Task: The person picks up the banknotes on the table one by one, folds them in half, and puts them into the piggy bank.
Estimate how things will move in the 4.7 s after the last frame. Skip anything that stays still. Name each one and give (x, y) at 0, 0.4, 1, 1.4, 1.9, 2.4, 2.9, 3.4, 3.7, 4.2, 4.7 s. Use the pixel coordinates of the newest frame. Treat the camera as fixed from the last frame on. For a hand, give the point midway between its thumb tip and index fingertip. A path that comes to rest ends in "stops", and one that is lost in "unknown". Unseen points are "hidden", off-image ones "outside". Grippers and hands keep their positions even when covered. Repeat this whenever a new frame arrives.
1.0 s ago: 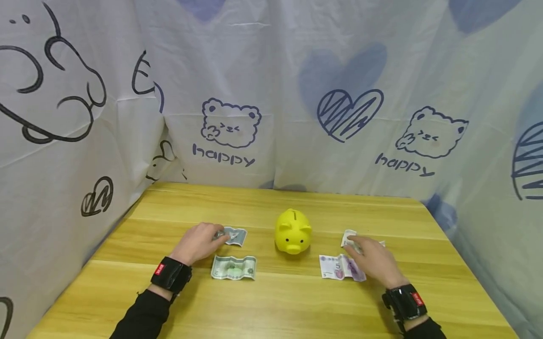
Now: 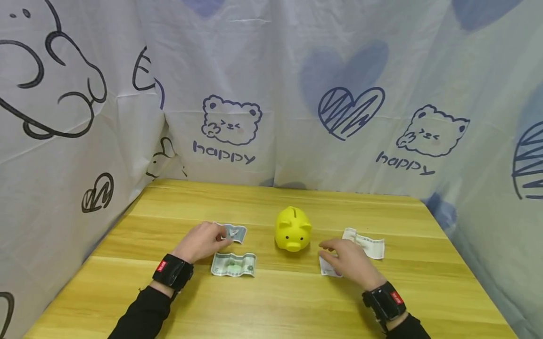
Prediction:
green banknote: (234, 265) (234, 265) (234, 265) (234, 265) (234, 264) (236, 264) (241, 259) (246, 251) (248, 247) (251, 247) (256, 250)
left hand: (230, 240) (231, 246) (233, 252) (233, 254) (234, 253) (235, 250) (238, 242) (240, 234) (242, 232) (249, 233) (250, 238)
right hand: (314, 245) (298, 256) (274, 262) (261, 261) (251, 259) (246, 257) (251, 253) (255, 250) (254, 245) (257, 243) (260, 245)

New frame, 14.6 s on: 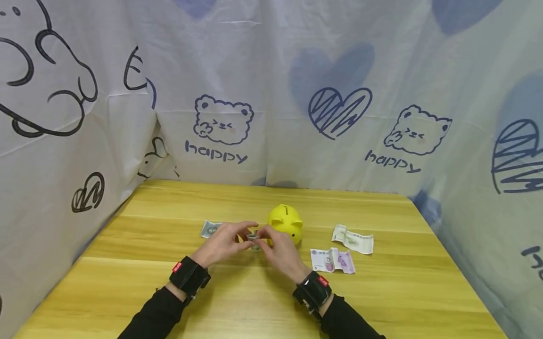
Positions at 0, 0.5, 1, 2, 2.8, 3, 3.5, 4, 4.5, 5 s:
green banknote: (254, 241) (255, 242) (256, 244) (257, 245) (258, 240) (260, 239) (267, 237) (271, 234) (278, 226) (281, 225)
left hand: (255, 231) (255, 231) (256, 232) (254, 240) (255, 238) (255, 236) (262, 237) (269, 235) (276, 231) (280, 231)
right hand: (254, 235) (256, 233) (258, 232) (256, 236) (255, 237) (257, 237) (263, 234) (265, 231) (271, 224) (275, 223)

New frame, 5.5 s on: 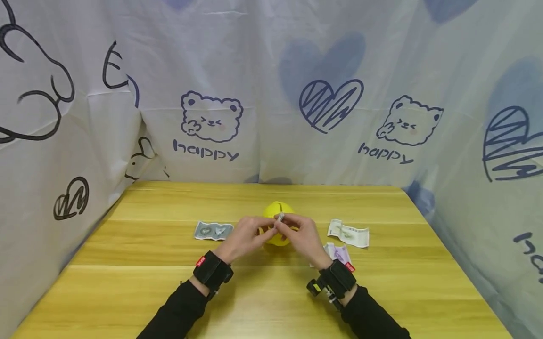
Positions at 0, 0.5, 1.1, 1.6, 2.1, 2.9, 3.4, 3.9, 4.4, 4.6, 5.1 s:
green banknote: (279, 219) (283, 216) (293, 210) (293, 211) (292, 209) (288, 206) (287, 203) (285, 202) stops
left hand: (278, 226) (276, 219) (276, 209) (278, 210) (281, 214) stops
right hand: (273, 218) (277, 214) (288, 206) (288, 207) (287, 206) (283, 204) (282, 202) (280, 203) (277, 204) stops

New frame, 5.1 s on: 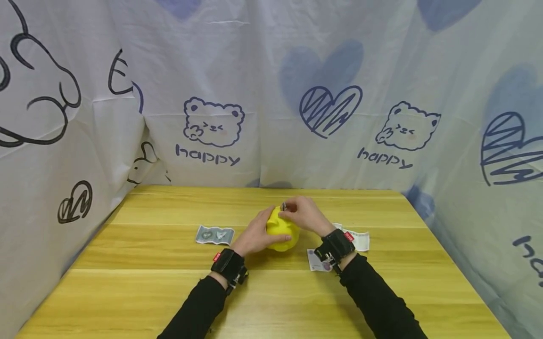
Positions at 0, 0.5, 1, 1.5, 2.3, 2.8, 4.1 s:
right hand: (278, 211) (277, 203) (278, 206) (278, 206) (279, 209) (281, 210) (298, 219)

